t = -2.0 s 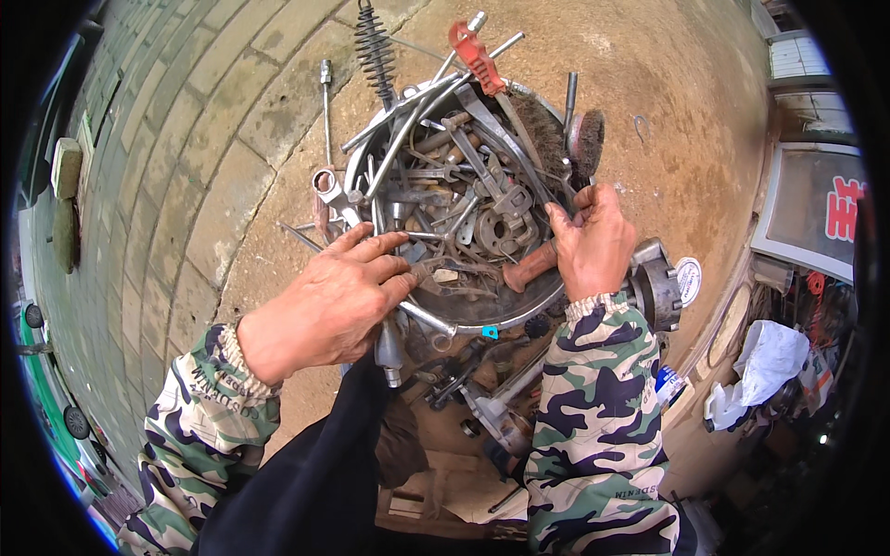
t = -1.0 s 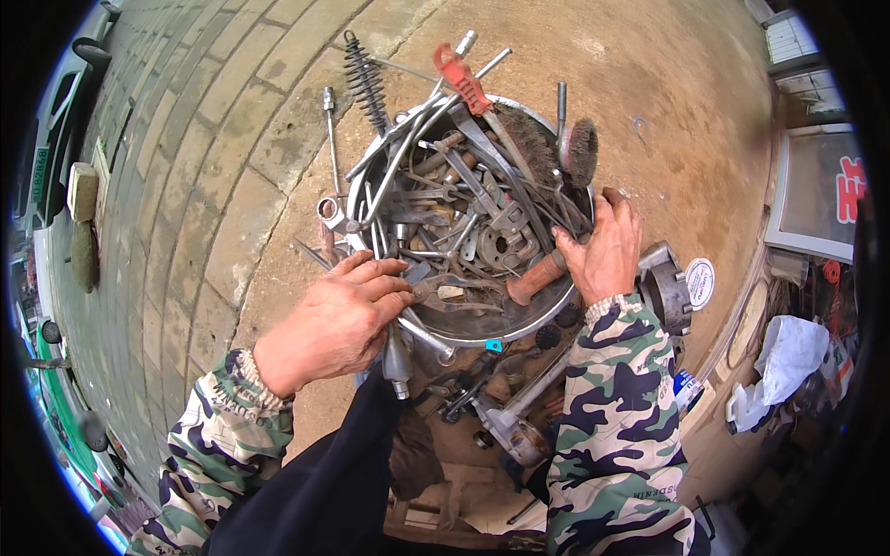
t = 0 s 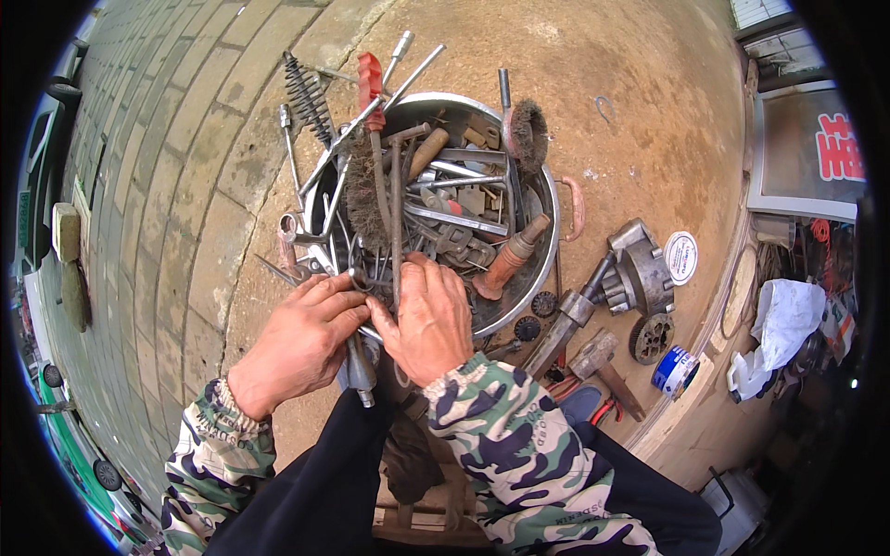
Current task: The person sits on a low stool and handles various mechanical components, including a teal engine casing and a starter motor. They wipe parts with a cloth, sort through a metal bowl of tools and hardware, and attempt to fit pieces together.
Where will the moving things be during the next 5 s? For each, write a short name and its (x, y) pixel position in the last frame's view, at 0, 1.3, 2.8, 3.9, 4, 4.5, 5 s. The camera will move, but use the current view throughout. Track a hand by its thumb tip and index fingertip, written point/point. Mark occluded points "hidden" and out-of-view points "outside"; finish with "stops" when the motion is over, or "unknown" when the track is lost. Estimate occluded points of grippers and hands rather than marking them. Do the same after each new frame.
round wire brush on flat bar: (526, 135) (502, 153) (326, 197) stops
chrome L-shaped socket wrench: (459, 220) (459, 220) (459, 220) (441, 177) (434, 177) (431, 198) (436, 206)
dark T-handle socket wrench: (506, 118) (506, 118) (502, 141) (316, 213) stops
left hand: (338, 337)/(367, 311) (348, 341)/(371, 319) (346, 357)/(373, 335) (454, 290)/(461, 254) (446, 299)/(451, 264) (419, 375)/(395, 314) (415, 358)/(398, 318)
right hand: (383, 298)/(404, 266) (500, 213)/(521, 185) (487, 207)/(504, 194) (391, 346)/(397, 334) (409, 361)/(420, 347) (455, 279)/(459, 255) (472, 285)/(486, 249)

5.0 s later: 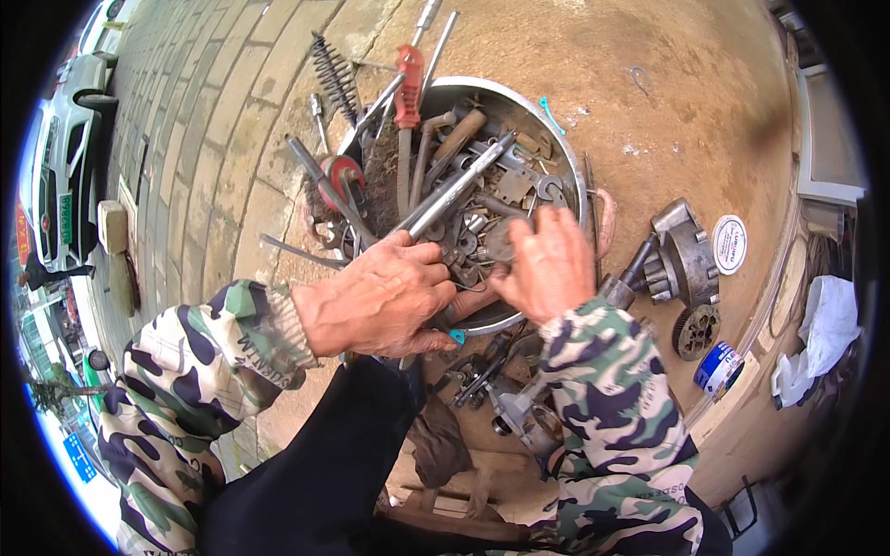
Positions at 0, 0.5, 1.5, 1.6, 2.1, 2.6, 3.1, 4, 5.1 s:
round wire brush on flat bar: (341, 182) (341, 182) (341, 182) (341, 182) (341, 182) (341, 182) (341, 182) (341, 182) (362, 182)
chrome L-shaped socket wrench: (459, 188) (455, 190) (481, 221) (484, 230) (482, 240) (481, 232) (485, 233) (643, 91) hidden
dark T-handle socket wrench: (331, 192) (331, 192) (331, 192) (331, 192) (331, 192) (331, 192) (331, 192) (331, 192) (358, 124)
left hand: (440, 346)/(423, 304) (434, 344)/(430, 307) (436, 356)/(427, 328) (430, 360)/(422, 333) (393, 327)/(393, 298) (293, 238)/(270, 219) (310, 217)/(326, 206) (365, 262)/(327, 220) (379, 272)/(370, 230)
right hand: (506, 270)/(520, 232) (529, 265)/(531, 239) (475, 267)/(480, 205) (473, 280)/(480, 216) (476, 276)/(498, 214) (464, 269)/(477, 213) (468, 251)/(470, 224) (591, 29)/(601, 45) (429, 262)/(462, 211)

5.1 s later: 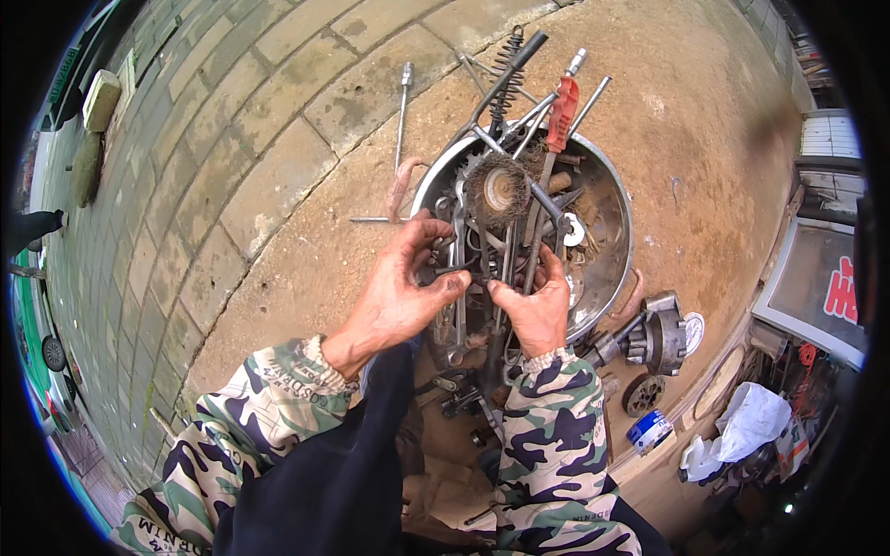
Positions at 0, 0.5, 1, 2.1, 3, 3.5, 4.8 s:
red-handled hand saw: (559, 132) (558, 126) (624, 154) (667, 85) stops
round wire brush on flat bar: (496, 192) (488, 183) (578, 218) (654, 114) stops
spring-handled chipping hammer: (508, 72) (508, 72) (508, 72) (508, 72) (533, 80) (627, 79) (627, 79)
dark T-handle socket wrench: (476, 125) (436, 132) (403, 88) stops
long chrome T-handle socket wrench: (567, 78) (567, 78) (596, 133) hidden hidden hidden hidden
left hand: (459, 276)/(451, 230) (478, 249)/(455, 199) (525, 296)/(536, 223) (467, 221)/(460, 180) (480, 278)/(481, 249) (497, 245)/(474, 201) (496, 333)/(515, 270)
right hand: (487, 279)/(521, 242) (512, 265)/(527, 244) (597, 307)/(590, 286) (667, 216)/(673, 216) (557, 178)/(549, 193) (611, 198)/(619, 180) (525, 341)/(517, 300)

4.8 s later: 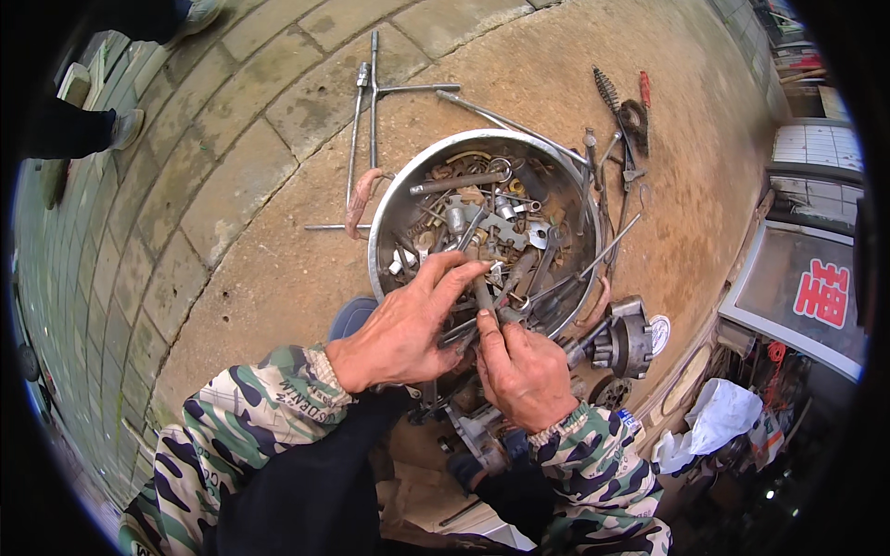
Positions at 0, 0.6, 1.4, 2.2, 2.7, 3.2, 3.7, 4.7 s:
left hand: (465, 347)/(485, 284) (468, 361)/(489, 336) (454, 371)/(462, 355) (404, 347)/(445, 294) (444, 430)/(479, 373) (403, 307)/(408, 198) (433, 211)/(415, 179) (467, 273)/(432, 216)
right hand: (494, 354)/(486, 314) (491, 233)/(474, 193) (508, 273)/(507, 251) (609, 443)/(631, 382) (572, 469)/(591, 439) (622, 494)/(641, 477) (633, 501)/(655, 471) (631, 493)/(649, 459)

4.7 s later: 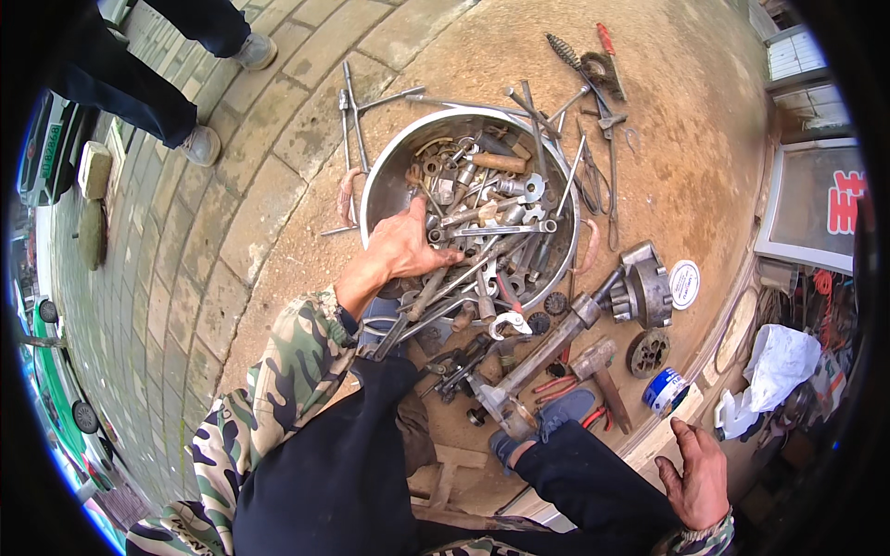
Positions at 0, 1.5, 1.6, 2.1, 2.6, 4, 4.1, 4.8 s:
dark adjustable wrench: hidden hidden hidden hidden (466, 199) (411, 306) (402, 303) outside
left hand: (455, 251)/(417, 208) (521, 309)/(508, 248) (510, 316)/(509, 255) (467, 247)/(468, 243) (409, 160)/(412, 168) (417, 320)/(409, 299) (407, 318)/(395, 296) (559, 485)/(565, 427)
right hand: (663, 467)/(679, 423) (580, 331)/(577, 286) (543, 304)/(537, 260) (618, 441)/(624, 398) (648, 453)/(659, 416) (644, 471)/(658, 435) (645, 473)/(660, 437) unknown

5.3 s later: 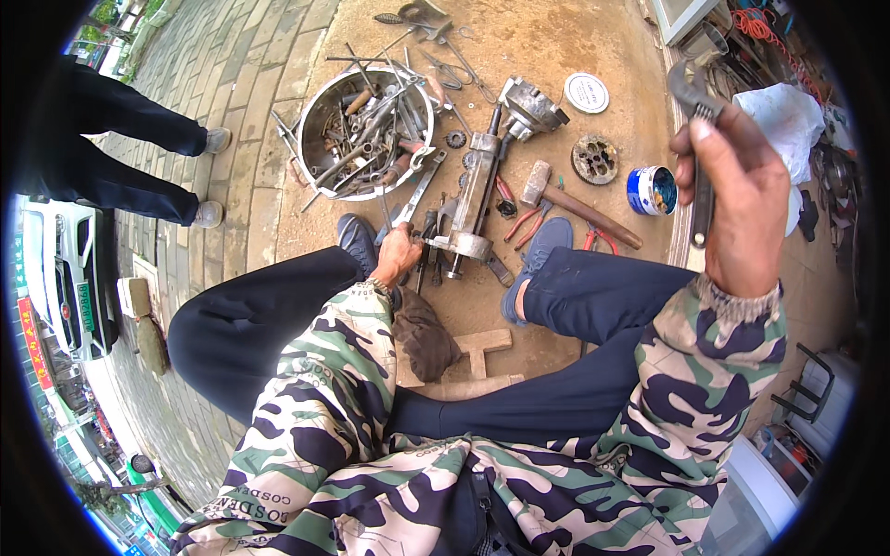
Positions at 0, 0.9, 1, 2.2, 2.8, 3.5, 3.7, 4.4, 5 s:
dark adjustable wrench: (701, 146) (576, 136) (587, 124) (729, 136) (619, 86) (404, 233) (436, 238) (556, 215) (522, 199)
three-jaw gear puller: (431, 239) (436, 233) (436, 233) (427, 197) (317, 152) (428, 283) (453, 292) (465, 214) (419, 223)
left hand: (418, 241)/(407, 225) (378, 191)/(389, 172) (360, 173)/(368, 156) (406, 212)/(415, 209) (295, 199)/(296, 160) (414, 252)/(432, 218) (433, 254)/(455, 216) (321, 221)/(330, 201) (389, 243)/(357, 213)
right hand: (697, 123)/(687, 103) (536, 152)/(546, 143) (534, 139)/(550, 139) (679, 123)/(691, 138) (569, 76)/(580, 97) (424, 259)/(394, 199) (421, 239)/(411, 207) (516, 221)/(507, 190) (480, 214)/(484, 180)

